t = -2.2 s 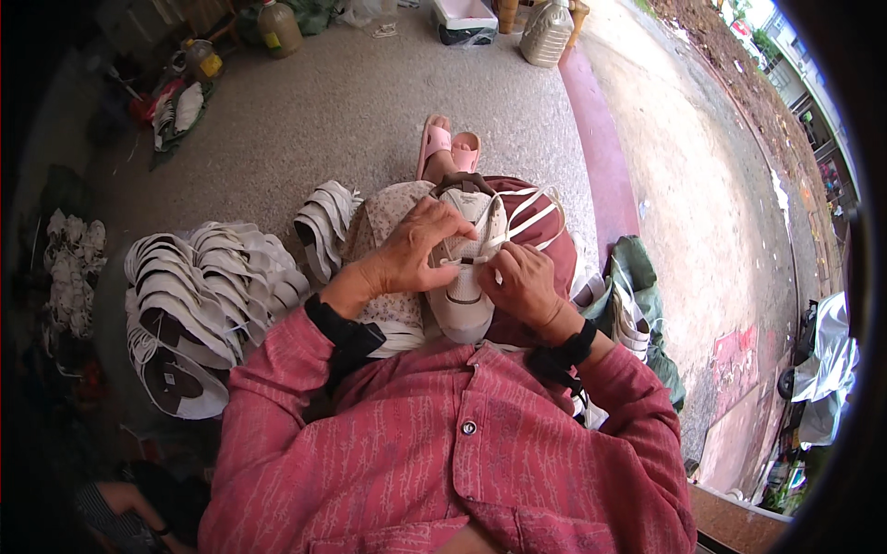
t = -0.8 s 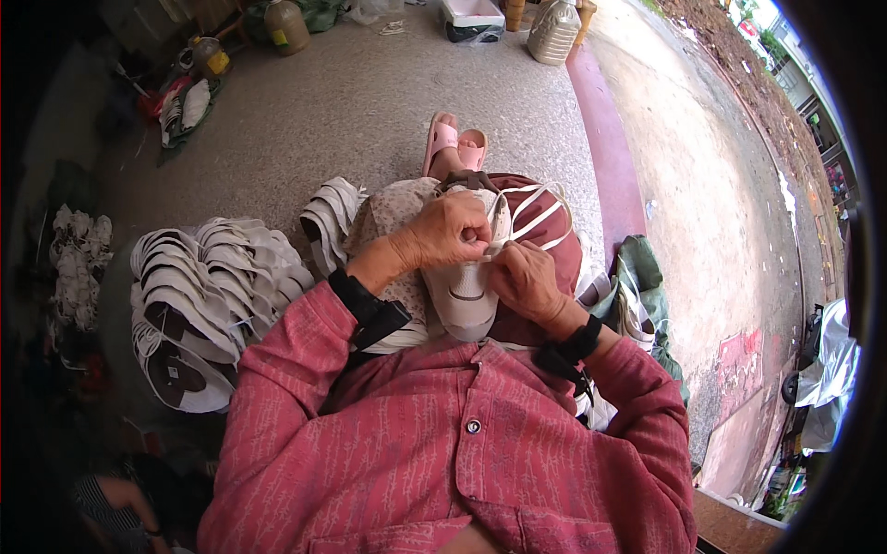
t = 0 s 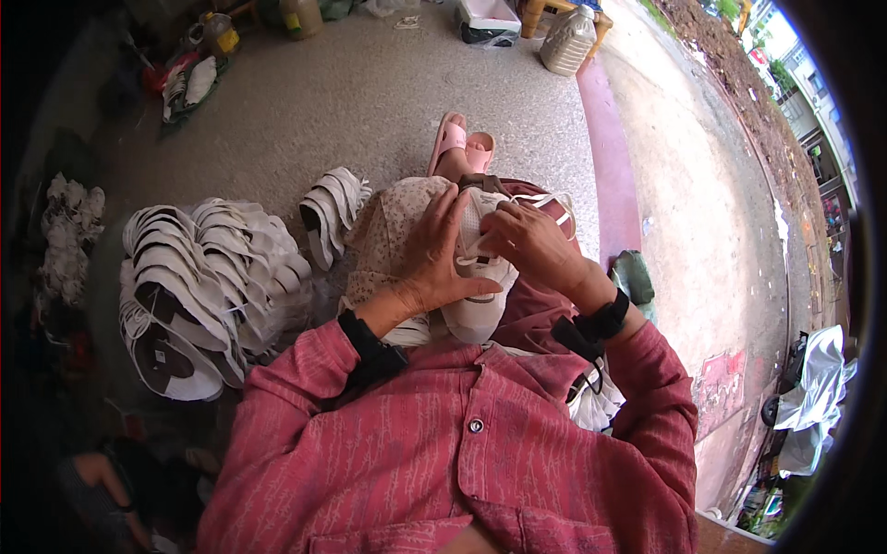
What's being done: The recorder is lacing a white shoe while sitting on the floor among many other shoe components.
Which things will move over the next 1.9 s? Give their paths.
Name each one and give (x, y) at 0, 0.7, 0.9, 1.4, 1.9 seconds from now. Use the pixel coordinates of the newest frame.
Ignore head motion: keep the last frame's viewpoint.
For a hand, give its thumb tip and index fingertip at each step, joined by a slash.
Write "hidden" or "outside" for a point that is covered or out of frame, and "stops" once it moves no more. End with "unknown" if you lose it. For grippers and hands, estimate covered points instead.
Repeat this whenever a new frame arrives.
flat white shoelace: (552, 211) (520, 230) (509, 222) (505, 193) (500, 209)
left hand: (495, 289)/(465, 192) (483, 269)/(465, 192) (477, 224)/(467, 169) (491, 217)/(497, 207) (487, 216)/(494, 207)
right hand: (492, 246)/(489, 230) (519, 160)/(489, 166) (551, 147)/(489, 154) (510, 206)/(512, 159) (511, 216)/(494, 210)

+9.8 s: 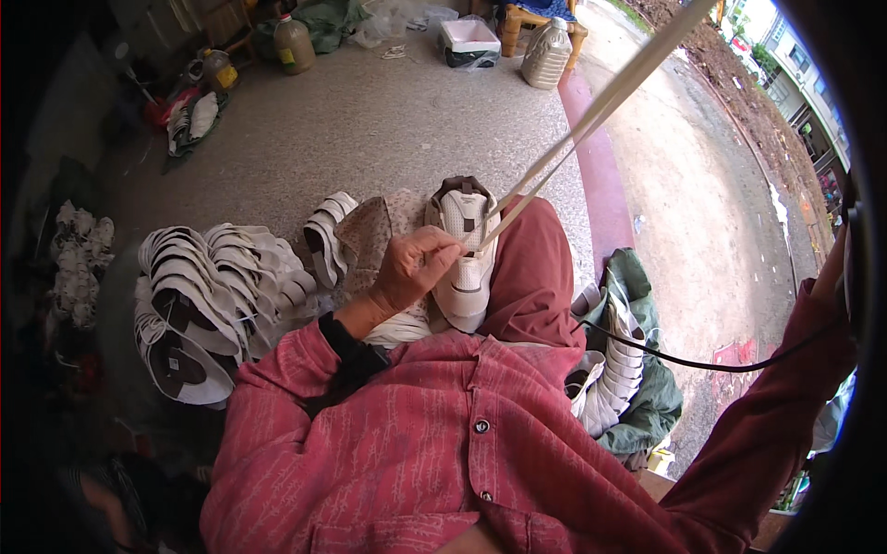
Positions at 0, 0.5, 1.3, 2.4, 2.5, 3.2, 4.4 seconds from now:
white sneaker upper with brown collar: (468, 256) (475, 250) (475, 250) (471, 263) (471, 262) (501, 280) (505, 255)
flat white shoelace: (534, 180) (579, 235) (492, 253) (500, 265) (501, 265) (488, 266) (436, 269)
left hand: (458, 259)/(464, 252) (503, 308)/(505, 312) (456, 229)/(458, 222) (485, 248)/(490, 242) (485, 248)/(490, 242) (473, 238)/(473, 236) (392, 207)/(403, 202)

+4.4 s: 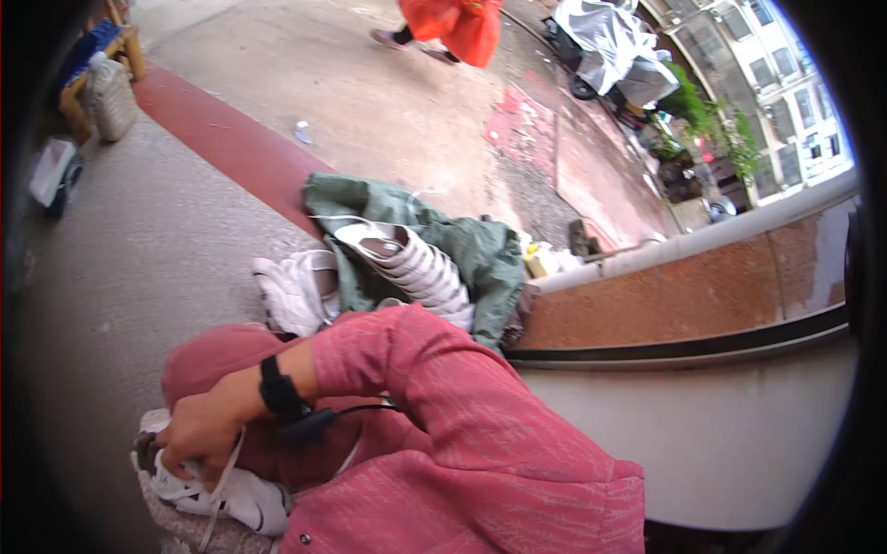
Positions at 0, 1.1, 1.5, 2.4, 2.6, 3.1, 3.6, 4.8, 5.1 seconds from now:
white sneaker upper with brown collar: (222, 492) (211, 507) (220, 516) (226, 516) (228, 513) (225, 510) (227, 514) (235, 511) (227, 507)
flat white shoelace: (224, 485) (224, 482) (214, 462) (208, 473) (209, 480) (208, 451) (216, 454) (223, 465) (181, 448)
left hand: (158, 481)/(153, 459) (201, 486)/(198, 475) (198, 493)/(196, 484) (157, 517)/(155, 513) (178, 507)/(168, 502) (187, 474)/(177, 465) (193, 473)/(184, 469) (225, 495)/(223, 497) (213, 477)/(218, 483)
right hand: (217, 491)/(193, 477) (209, 481)/(196, 469) (200, 473)/(191, 461) (206, 469)/(190, 453) (204, 469)/(188, 454) (188, 450)/(185, 444) (189, 458)/(185, 449) (199, 465)/(192, 457) (140, 421)/(144, 424)

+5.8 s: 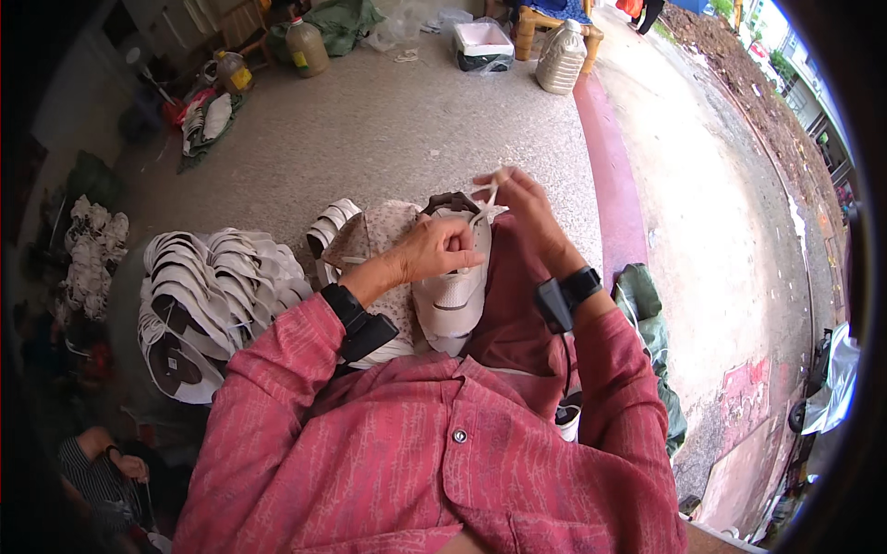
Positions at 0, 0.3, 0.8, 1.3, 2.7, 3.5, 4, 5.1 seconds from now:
white sneaker upper with brown collar: (452, 281) (460, 265) (454, 269) (453, 272) (442, 277) (450, 269) (446, 294) (455, 278)
flat white shoelace: (485, 211) (393, 266) (420, 273) (476, 253) (398, 275) (461, 248) (444, 237) (485, 254)
left hand: (480, 258)/(464, 255) (459, 324)/(464, 304) (454, 346)/(469, 328) (382, 252)/(413, 254) (309, 218)/(325, 212) (441, 269)/(429, 273) (437, 266)/(441, 231) (433, 284)/(424, 261)
right hand: (501, 174)/(486, 182) (461, 232)/(463, 226) (457, 212)/(461, 204) (634, 223)/(620, 226) (452, 279)/(454, 269) (456, 277)/(455, 269) (445, 267)/(444, 260) (464, 200)/(460, 207)

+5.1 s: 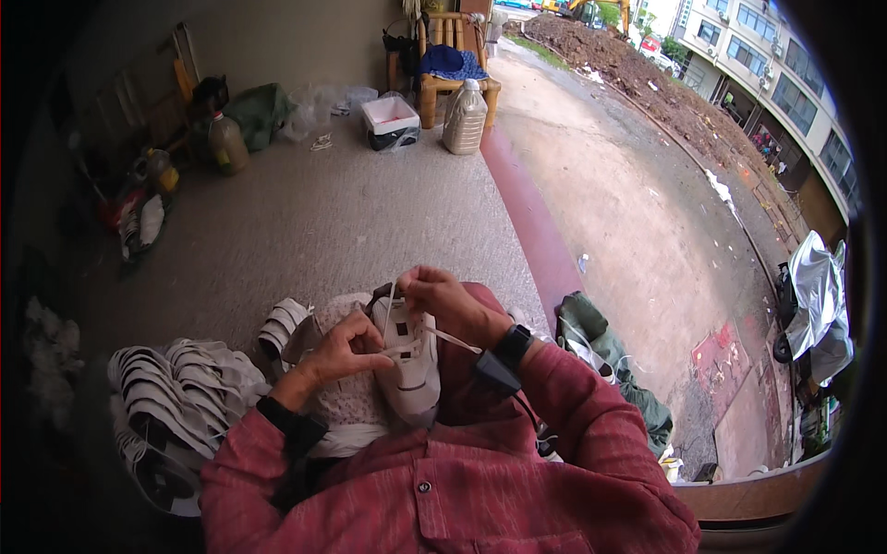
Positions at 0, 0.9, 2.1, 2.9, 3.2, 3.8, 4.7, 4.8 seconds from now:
flat white shoelace: (430, 330) (459, 321) (456, 323) (424, 333) (394, 339) (386, 344) (403, 341) (401, 339)
left hand: (391, 368)/(377, 349) (403, 365)/(395, 355) (407, 363)/(405, 338) (312, 331)/(335, 343) (179, 361)/(186, 350) (182, 348)/(193, 350) (368, 343)/(365, 341) (367, 341)/(363, 340)
right hand: (400, 286)/(398, 293) (632, 222)/(641, 232) (648, 237)/(644, 225) (632, 251)/(625, 239) (568, 254)/(561, 256) (442, 333)/(446, 341) (439, 328)/(443, 337) (437, 324)/(441, 334)

